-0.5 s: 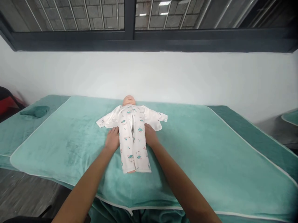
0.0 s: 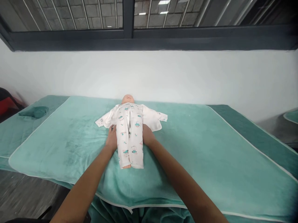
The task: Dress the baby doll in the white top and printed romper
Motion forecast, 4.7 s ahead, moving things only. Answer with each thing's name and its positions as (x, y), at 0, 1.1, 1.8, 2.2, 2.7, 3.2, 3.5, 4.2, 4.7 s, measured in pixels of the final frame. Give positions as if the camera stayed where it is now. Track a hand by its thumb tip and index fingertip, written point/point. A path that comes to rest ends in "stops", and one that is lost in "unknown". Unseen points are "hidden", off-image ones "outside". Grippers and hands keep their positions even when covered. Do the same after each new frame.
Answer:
white long-sleeved baby top: (130, 113) (131, 116) (129, 117) (130, 118) (129, 118) (129, 119) stops
printed romper pants: (130, 140) (129, 149) stops
left hand: (124, 135)/(126, 132) (112, 135)/(115, 137) (107, 135)/(112, 131) (108, 130)/(107, 127) (108, 131)/(110, 128) (109, 131)/(111, 128) (110, 129)/(107, 126) (110, 131)/(112, 128) (119, 134)/(121, 129)
right hand: (136, 131)/(134, 130) (145, 139)/(141, 141) (160, 135)/(158, 133) (156, 129)/(160, 129) (133, 134)/(130, 127) (125, 107)/(124, 108) (120, 113)/(122, 112) (119, 110)/(118, 107) (121, 113)/(117, 114)

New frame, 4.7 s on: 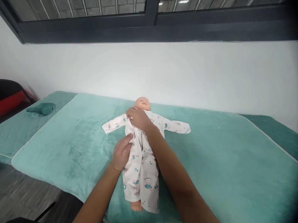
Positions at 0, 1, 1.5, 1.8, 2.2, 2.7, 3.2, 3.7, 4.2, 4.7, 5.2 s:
left hand: (129, 145)/(133, 139) (132, 146)/(139, 136) (143, 144)/(149, 145) (138, 114)/(140, 112) (142, 108)/(144, 110) (145, 106)/(146, 107) (145, 107)/(145, 106) (143, 106)/(146, 104) (146, 107)/(147, 110) (144, 112)/(145, 109) (144, 110)/(146, 110)
right hand: (132, 118)/(127, 119) (148, 112)/(146, 113) (146, 112)/(149, 116) (146, 113)/(149, 114) (149, 109)/(149, 112) (149, 107)/(147, 109) (147, 108)/(145, 110) (147, 110)/(145, 112) (148, 111)/(145, 111) stops

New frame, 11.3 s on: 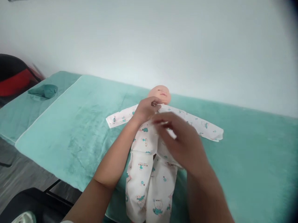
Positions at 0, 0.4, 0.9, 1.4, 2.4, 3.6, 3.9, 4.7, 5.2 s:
left hand: (159, 107)/(162, 106) (158, 109)/(162, 102) (164, 102)/(163, 102) (161, 107)/(163, 103) (157, 106)/(162, 102) (163, 103)/(160, 106) (161, 100)/(159, 103) (159, 116)/(157, 118) (161, 117)/(159, 117)
right hand: (159, 122)/(153, 118) (165, 108)/(161, 105) (169, 103)/(164, 104) (165, 107)/(164, 103) (166, 107)/(162, 106) (168, 104)/(165, 110) (168, 103)/(163, 105) (163, 122)/(162, 122) (163, 125)/(161, 120)

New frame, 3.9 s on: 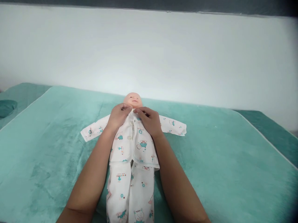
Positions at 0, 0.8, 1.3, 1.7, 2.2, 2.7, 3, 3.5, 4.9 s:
left hand: (132, 107)/(132, 110) (130, 122)/(130, 125) (132, 123)/(131, 124) (135, 126)/(134, 121) (133, 130)/(130, 124) (131, 131)/(128, 125) (131, 130)/(129, 124) (130, 130)/(129, 125) (131, 143)/(130, 146)
right hand: (138, 110)/(135, 111) (135, 128)/(135, 128) (135, 131)/(134, 126) (133, 133)/(133, 127) (131, 137)/(134, 126) (130, 137)/(133, 125) (135, 131)/(135, 125) (135, 133)/(135, 127) (129, 147)/(141, 150)

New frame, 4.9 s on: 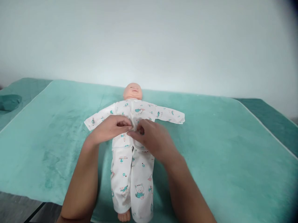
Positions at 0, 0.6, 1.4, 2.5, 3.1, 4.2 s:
white long-sleeved baby top: (133, 123) (133, 123) (133, 124) (132, 124) (133, 121) (130, 129)
left hand: (132, 128)/(131, 130) (133, 127)/(131, 128) (136, 127)/(132, 124) (108, 123)/(116, 112) (82, 117)/(84, 111) (106, 191)/(113, 185)
right hand: (130, 132)/(141, 134) (136, 125)/(141, 134) (132, 130)/(135, 129) (152, 122)/(149, 113) (188, 118)/(186, 114) (150, 203)/(146, 195)

